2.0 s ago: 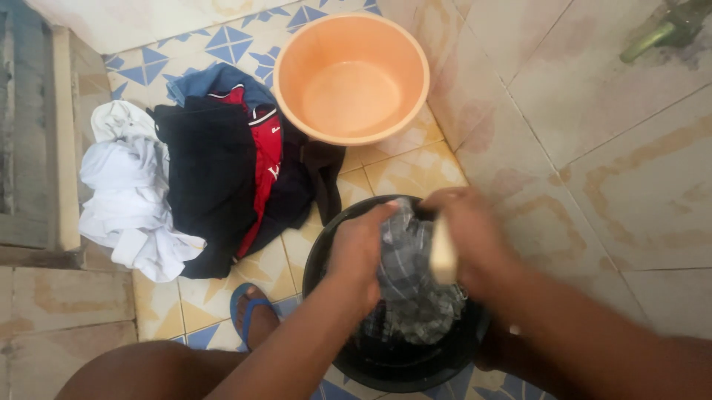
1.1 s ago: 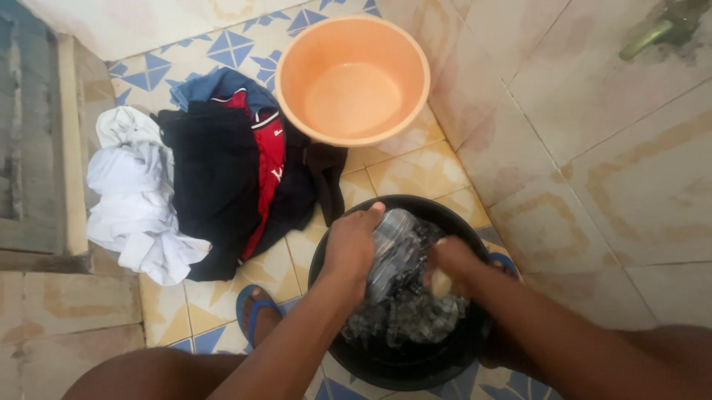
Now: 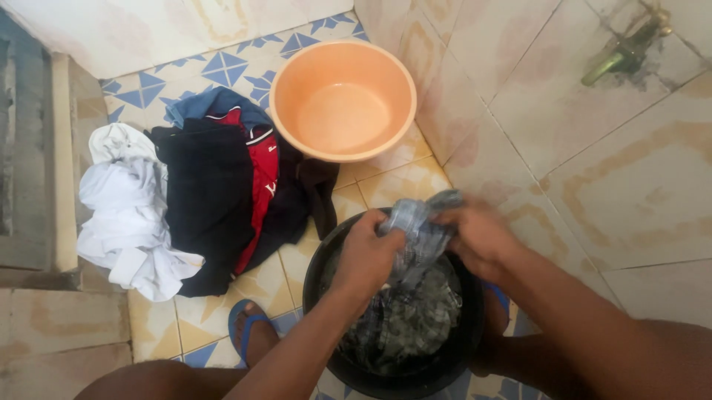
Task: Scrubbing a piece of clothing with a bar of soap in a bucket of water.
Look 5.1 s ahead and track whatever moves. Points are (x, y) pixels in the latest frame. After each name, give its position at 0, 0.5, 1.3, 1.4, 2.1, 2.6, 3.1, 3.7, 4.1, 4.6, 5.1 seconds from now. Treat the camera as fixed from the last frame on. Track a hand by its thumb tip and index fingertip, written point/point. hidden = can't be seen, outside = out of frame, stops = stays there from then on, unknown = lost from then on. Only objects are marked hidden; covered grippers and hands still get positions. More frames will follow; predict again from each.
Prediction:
grey plaid garment: (412, 278) (409, 284) (395, 318) (399, 298) (400, 286) (394, 304) (396, 317) (397, 274) (399, 271) (383, 319) (384, 321)
left hand: (401, 236)/(396, 229) (401, 210)/(408, 212) (367, 215)/(378, 225) (376, 207)/(388, 227) (379, 214)/(377, 200) (369, 211)/(389, 225) (367, 246)/(386, 239) (363, 203)/(387, 208) (366, 197)/(389, 209) (363, 191)/(375, 206) (374, 195)/(385, 208)
right hand: (433, 213)/(426, 208) (426, 182)/(427, 189) (382, 210)/(386, 215) (401, 180)/(409, 200) (395, 207)/(387, 212) (396, 215)/(397, 201) (379, 233)/(394, 241) (398, 198)/(383, 220) (393, 190)/(399, 178) (373, 212)/(382, 225) (376, 210)/(380, 225)

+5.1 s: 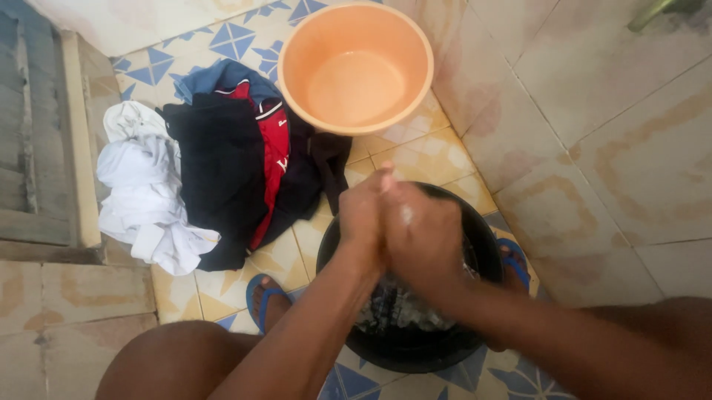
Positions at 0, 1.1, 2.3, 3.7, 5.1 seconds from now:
grey plaid garment: (398, 300) (388, 297) (417, 263) (403, 249) (401, 303)
left hand: (386, 166)/(398, 181) (384, 165)/(395, 175) (400, 176)/(420, 181) (366, 168)/(395, 174) (383, 187)/(398, 199)
right hand: (389, 182)/(393, 200) (382, 186)/(392, 200) (416, 151)/(412, 161) (406, 166)/(398, 190) (380, 192)/(388, 199)

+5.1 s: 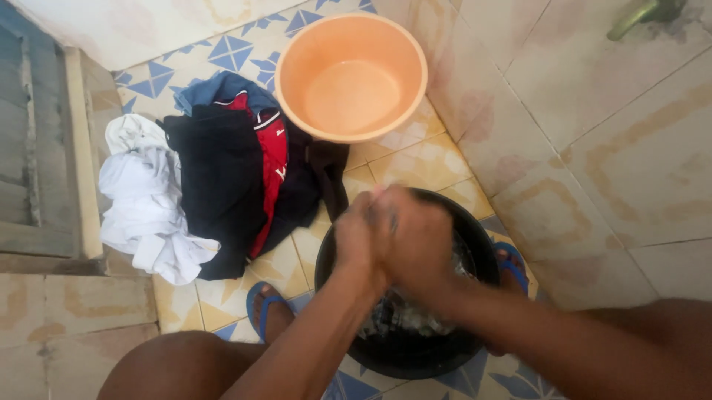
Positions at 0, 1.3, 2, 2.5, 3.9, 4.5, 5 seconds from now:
grey plaid garment: (398, 309) (417, 264) (405, 297) (399, 255) (411, 309) (400, 265) (409, 255)
left hand: (380, 195)/(395, 206) (376, 189)/(388, 191) (372, 196)/(391, 196) (359, 167)/(385, 170) (386, 209)/(403, 212) (378, 183)/(403, 196) (378, 187)/(384, 195)
right hand: (377, 200)/(386, 206) (420, 175)/(420, 166) (372, 183)/(388, 193) (396, 168)/(402, 187) (387, 196)/(396, 216) (360, 238)/(369, 251) (406, 163)/(410, 161)

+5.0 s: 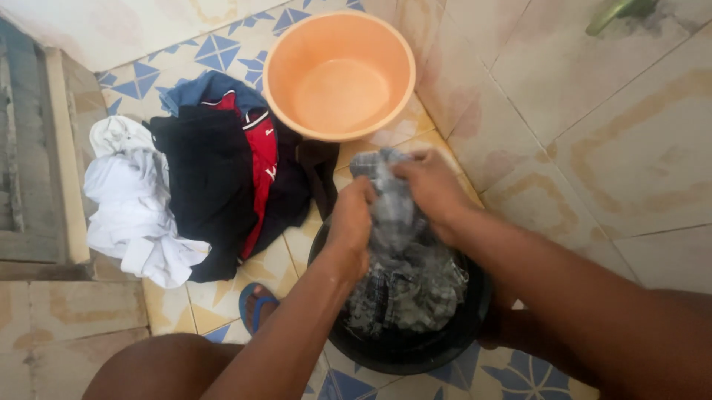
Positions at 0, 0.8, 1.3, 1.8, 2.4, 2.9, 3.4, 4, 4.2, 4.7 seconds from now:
grey plaid garment: (400, 256) (393, 302) (396, 255) (401, 254) (381, 312) (389, 246) (397, 272) (402, 253) (407, 255) (410, 259)
left hand: (368, 189)/(374, 197) (356, 172)/(374, 183) (415, 171)/(388, 157) (379, 169)/(380, 181) (364, 173)/(380, 188) (364, 139)/(386, 153) (370, 252)/(379, 234) (372, 274)/(379, 260) (373, 288)/(377, 261) (371, 277)/(376, 260)
right hand: (395, 164)/(399, 163) (354, 185)/(383, 200) (420, 126)/(412, 145) (414, 135)/(418, 153) (376, 193)/(381, 199) (392, 128)/(392, 153) (412, 241)/(399, 221) (401, 268)/(384, 252) (398, 281)/(381, 255) (398, 270)/(388, 250)

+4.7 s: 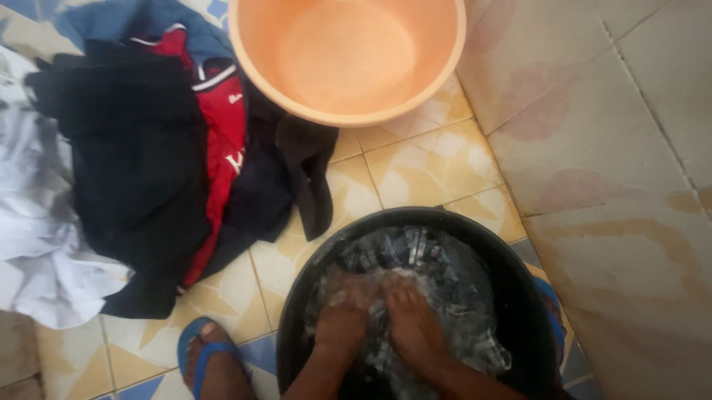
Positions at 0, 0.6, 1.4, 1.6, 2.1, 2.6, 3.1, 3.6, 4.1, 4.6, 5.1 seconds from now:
grey plaid garment: (417, 294) (421, 354) outside outside outside outside outside outside outside outside outside
left hand: (362, 313)/(370, 288) (366, 275)/(364, 276) (456, 317)/(502, 336) (427, 307)/(436, 317) (420, 289)/(427, 314) (395, 280)/(422, 297) (449, 321)/(427, 334) (461, 292)/(448, 273) (415, 251)/(440, 255) (429, 270)/(449, 307) (317, 204)/(374, 213)
right hand: (401, 311)/(389, 280) (403, 286)/(403, 277) (523, 337)/(497, 325) (505, 310)/(519, 284) outside outside (500, 252)/(480, 233) (542, 204)/(539, 182) (435, 363)/(454, 366) (446, 394)/(431, 365) (524, 286)/(450, 274)

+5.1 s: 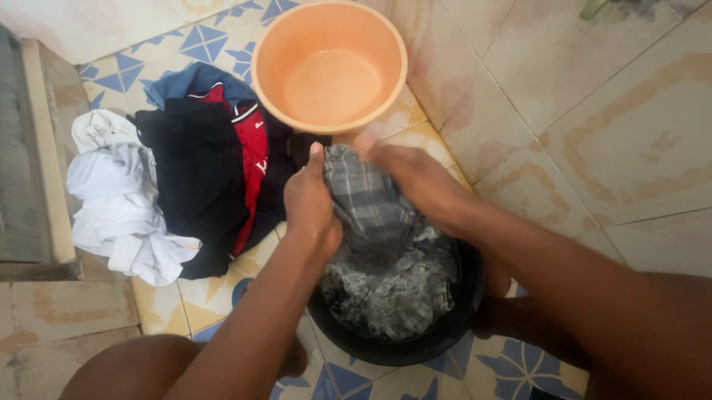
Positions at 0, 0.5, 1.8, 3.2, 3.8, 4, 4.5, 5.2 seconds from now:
grey plaid garment: (384, 244) (387, 242) (381, 301) (396, 268) (390, 273) (394, 252) (392, 262) (381, 285)
left hand: (313, 148)/(337, 151) (350, 151)/(356, 159) (351, 173)/(364, 184) (357, 135)/(380, 144) (373, 148)/(383, 163) (378, 120)/(396, 136) (381, 174)/(392, 175) (366, 179)/(380, 183)
right hand: (377, 155)/(368, 170) (409, 150)/(405, 153) (350, 198)/(362, 222) (380, 137)/(390, 167) (376, 144)/(379, 166) (393, 113)/(405, 147) (368, 152)/(372, 171) (329, 210)/(341, 215)

